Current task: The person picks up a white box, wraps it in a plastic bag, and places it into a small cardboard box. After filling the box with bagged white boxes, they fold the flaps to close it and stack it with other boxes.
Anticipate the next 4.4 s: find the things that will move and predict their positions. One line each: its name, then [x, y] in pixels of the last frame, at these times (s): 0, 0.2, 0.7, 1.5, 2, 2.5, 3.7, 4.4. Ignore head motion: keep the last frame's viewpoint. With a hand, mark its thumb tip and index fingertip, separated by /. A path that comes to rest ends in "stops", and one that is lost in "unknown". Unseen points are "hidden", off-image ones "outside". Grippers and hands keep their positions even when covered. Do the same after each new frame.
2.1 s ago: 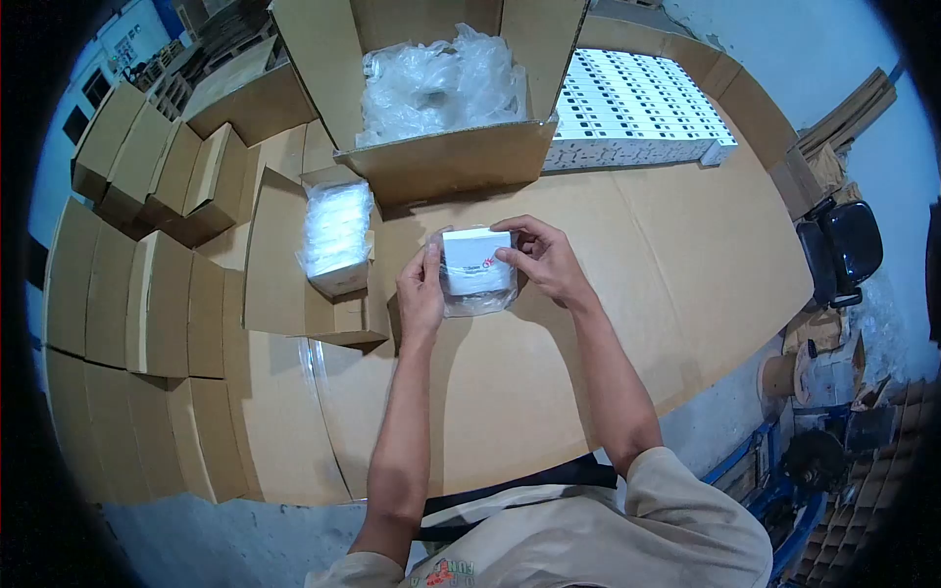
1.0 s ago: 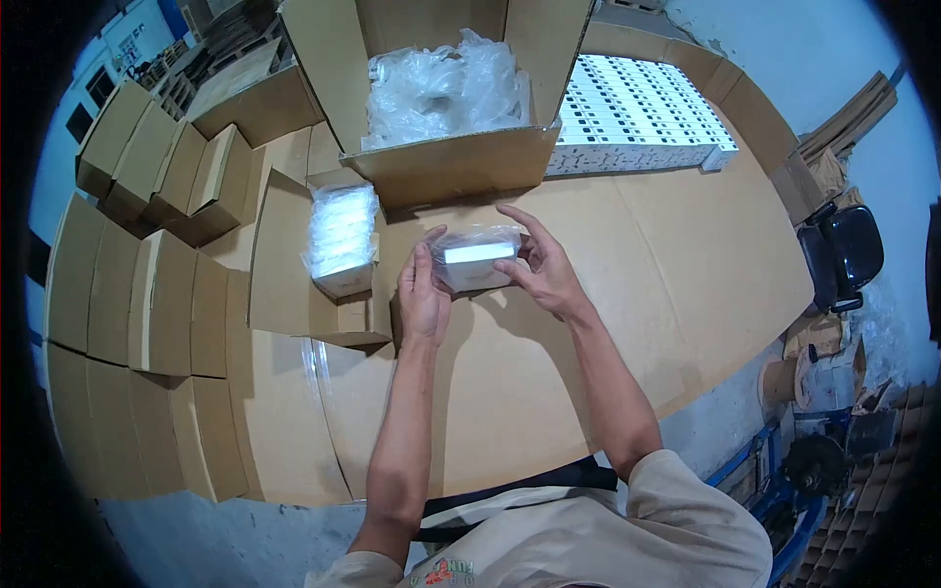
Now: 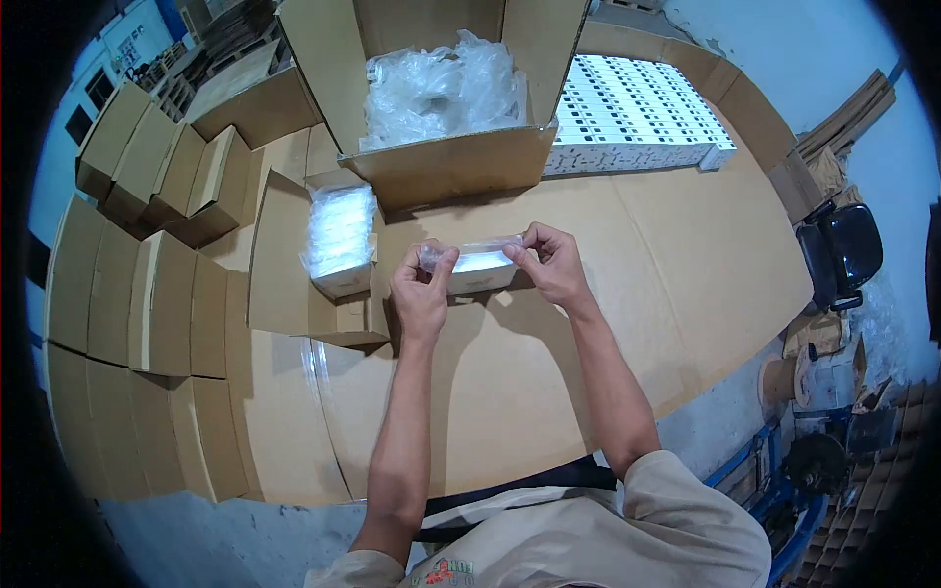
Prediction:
small white box: [479, 272] [480, 271] [479, 270] [484, 258] [493, 265] [483, 268] [378, 237] [329, 279]
clear plastic bag: [476, 263] [477, 263] [475, 263] [475, 251] [490, 265] [483, 268] [371, 228] [323, 275]
left hand: [453, 251]/[448, 255] [452, 248]/[445, 253] [452, 247]/[446, 251] [468, 263]/[450, 246] [483, 274]/[481, 253] [483, 273]/[469, 246] [462, 418]/[430, 374] [453, 414]/[429, 374]
right hand: [505, 248]/[516, 258] [505, 251]/[516, 257] [508, 277]/[494, 258] [503, 257]/[501, 237] [513, 267]/[504, 245] [512, 269]/[502, 240] [419, 260]/[420, 235] [368, 281]/[339, 271]

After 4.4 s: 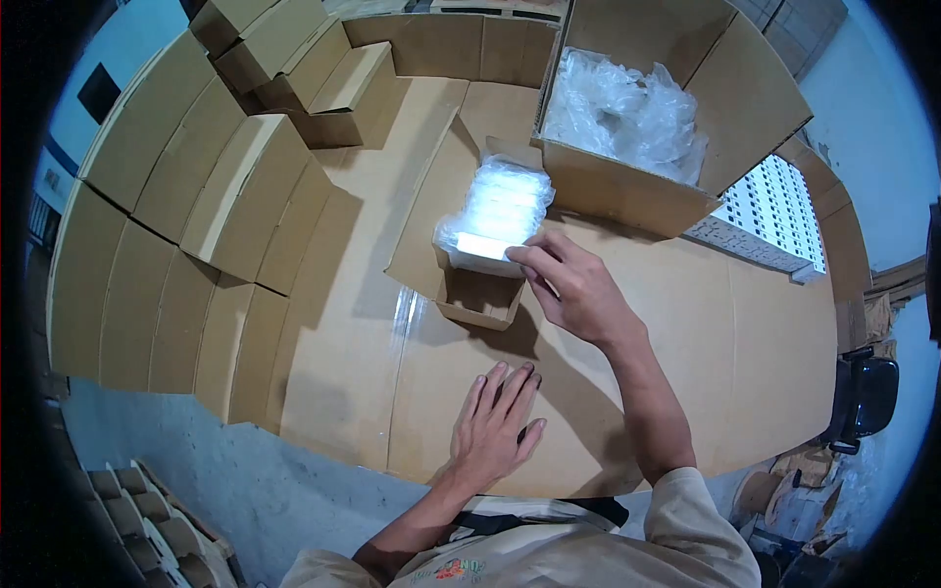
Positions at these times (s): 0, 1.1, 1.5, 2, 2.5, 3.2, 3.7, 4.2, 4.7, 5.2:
small white box: [488, 254] [480, 257] [518, 264] stops
clear plastic bag: [484, 248] [481, 253] [520, 259] stops
small white box: [809, 273] [809, 273] [809, 273] [809, 273] [808, 275] [807, 284] [781, 303] [676, 269] [618, 254] [617, 265]
left hand: [540, 424]/[535, 380] [539, 423]/[536, 377] [568, 392]/[577, 349] [620, 292]/[629, 258] [650, 294]/[648, 263] [624, 290]/[632, 259] [631, 287]/[636, 259] [623, 260]/[620, 239] [600, 254]/[601, 237] [599, 276]/[601, 250]
right hand: [533, 275]/[513, 254] [508, 278]/[508, 258] [627, 279]/[642, 237] [783, 289]/[803, 269] [808, 290]/[824, 270] [814, 297]/[823, 285] [784, 311]/[795, 305] [684, 280]/[697, 268] [643, 279]/[649, 262] [641, 288]/[658, 263]

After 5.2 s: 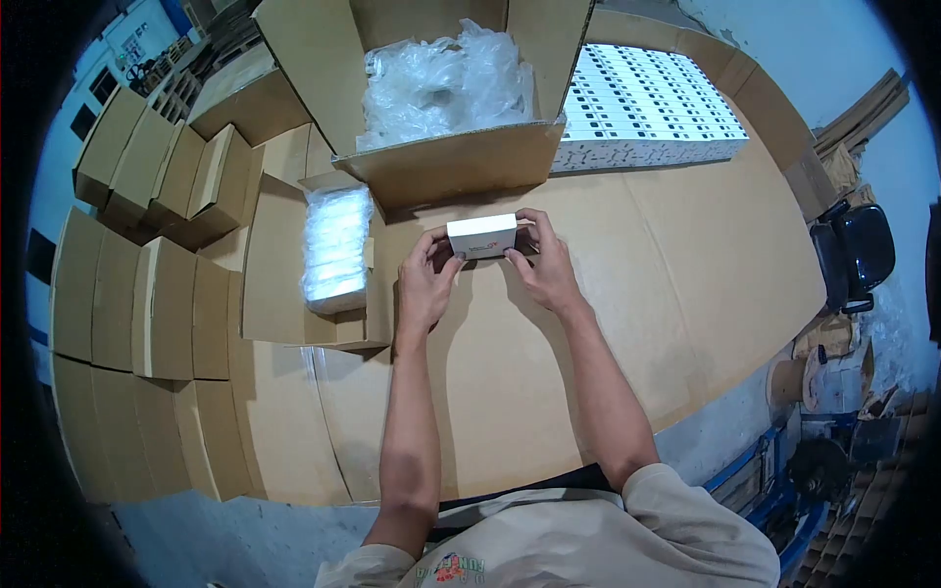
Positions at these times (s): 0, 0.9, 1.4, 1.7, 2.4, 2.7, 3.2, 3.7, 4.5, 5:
clear plastic bag: hidden hidden hidden hidden hidden [426, 74] [437, 50] outside [498, 232] [491, 280]
left hand: [462, 257]/[454, 231] [438, 232]/[429, 204] [391, 144]/[417, 121] [388, 142]/[394, 125] [424, 112]/[413, 103] [424, 76]/[414, 75] [408, 68]/[406, 69] [427, 3]/[421, 1] [465, 273]/[466, 260] [487, 310]/[472, 272]
right hand: [512, 250]/[518, 217] [529, 254]/[525, 209] [531, 250]/[525, 212] [528, 251]/[523, 215] [527, 251]/[520, 218] [526, 251]/[520, 217] [526, 252]/[522, 216] [526, 252]/[523, 215] [542, 273]/[535, 261] [505, 295]/[508, 291]

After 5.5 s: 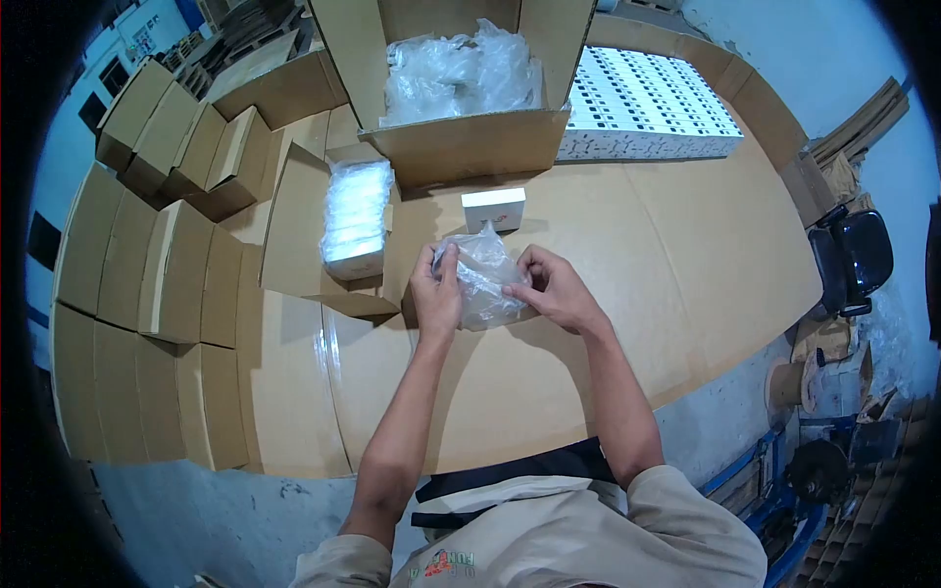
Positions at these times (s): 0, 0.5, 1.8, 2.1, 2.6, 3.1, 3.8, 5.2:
clear plastic bag: [482, 278] [492, 286] [492, 268] [507, 261] [504, 270] [478, 260] [492, 283] [496, 285]
left hand: [452, 246]/[458, 253] [450, 240]/[460, 250] [459, 239]/[464, 245] [482, 254]/[485, 259] [482, 263]/[491, 249] [459, 245]/[464, 255] [456, 241]/[466, 252] [502, 271]/[478, 259]
right hand: [506, 289]/[515, 280] [511, 257]/[514, 257] [526, 242]/[528, 262] [545, 232]/[541, 254] [532, 242]/[530, 264] [500, 273]/[504, 263] [509, 250]/[508, 261] [514, 259]/[519, 249]

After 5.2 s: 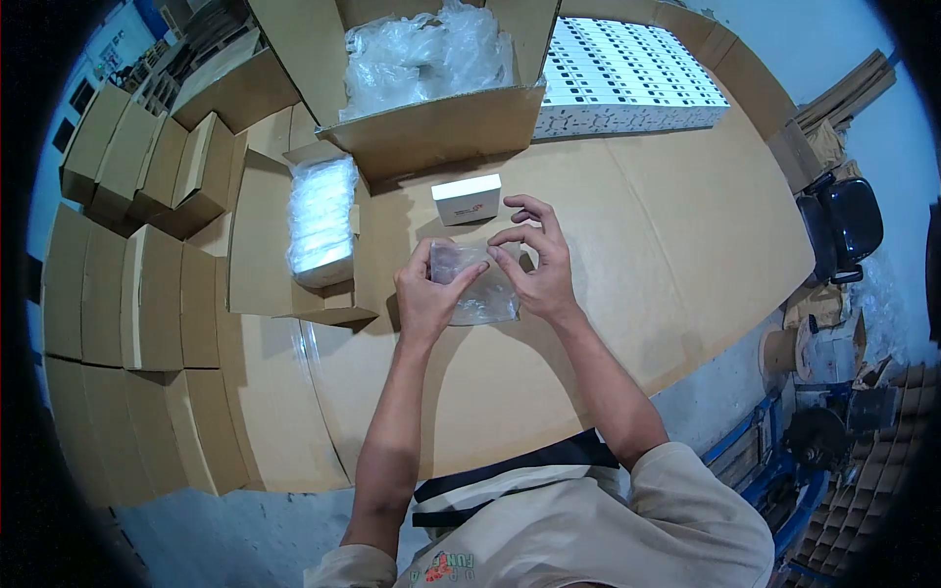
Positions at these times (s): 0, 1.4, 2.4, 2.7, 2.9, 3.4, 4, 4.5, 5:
small white box: [468, 200] [468, 200] [468, 200] [467, 200] [468, 201] [501, 163] [482, 186] [486, 211] [479, 225]
clear plastic bag: [475, 282] [478, 296] [479, 271] [476, 268] stops
left hand: [480, 267]/[454, 255] [482, 282]/[463, 238] [486, 283]/[472, 261] [481, 279]/[466, 259] [481, 277]/[466, 257] [478, 273]/[460, 255] [480, 272]/[459, 253] [480, 275]/[460, 252] [482, 269]/[461, 242]
right hand: [493, 254]/[497, 243] [471, 284]/[468, 262] [528, 185]/[518, 174] [492, 208]/[490, 180] [493, 206]/[489, 183] [530, 182]/[540, 175] [521, 196]/[529, 193] [524, 200]/[531, 189] [510, 208]/[516, 197]

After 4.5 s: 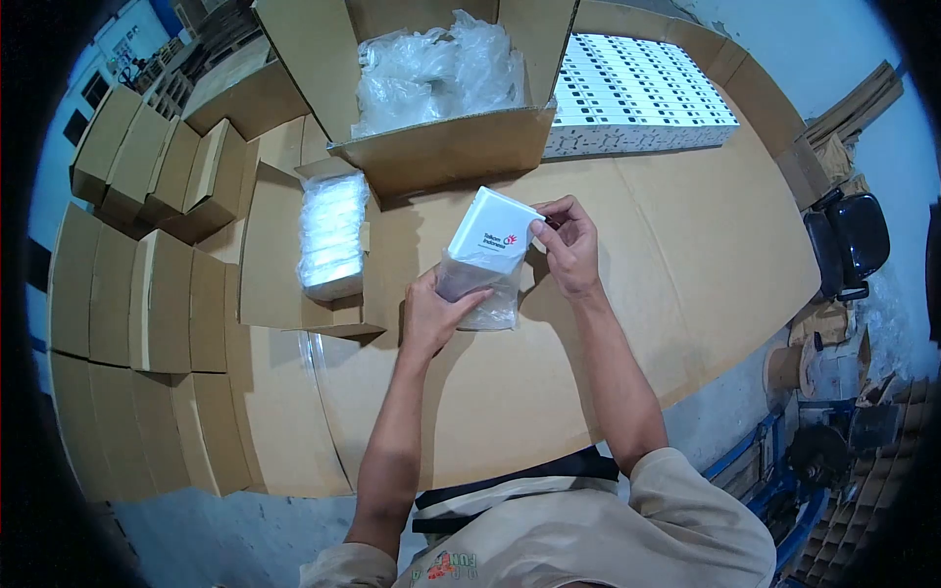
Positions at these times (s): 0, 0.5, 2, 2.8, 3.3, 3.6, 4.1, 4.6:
small white box: [494, 234] [487, 247] [472, 269] [476, 262] [477, 254] stops
clear plastic bag: [479, 288] [477, 289] [474, 278] [476, 256] [476, 248] stops
left hand: [487, 295]/[468, 271] [489, 290]/[469, 262] [442, 254]/[452, 252] [427, 235]/[453, 225] [456, 237]/[458, 219] [461, 247]/[460, 236] [452, 240]/[452, 247] [452, 235]/[441, 245]
right hand: [532, 223]/[540, 212] [518, 231]/[524, 219] [497, 259]/[494, 241] [501, 233]/[503, 207] [492, 249]/[491, 221] [497, 246]/[494, 237] [501, 240]/[502, 242] [507, 243]/[503, 219]

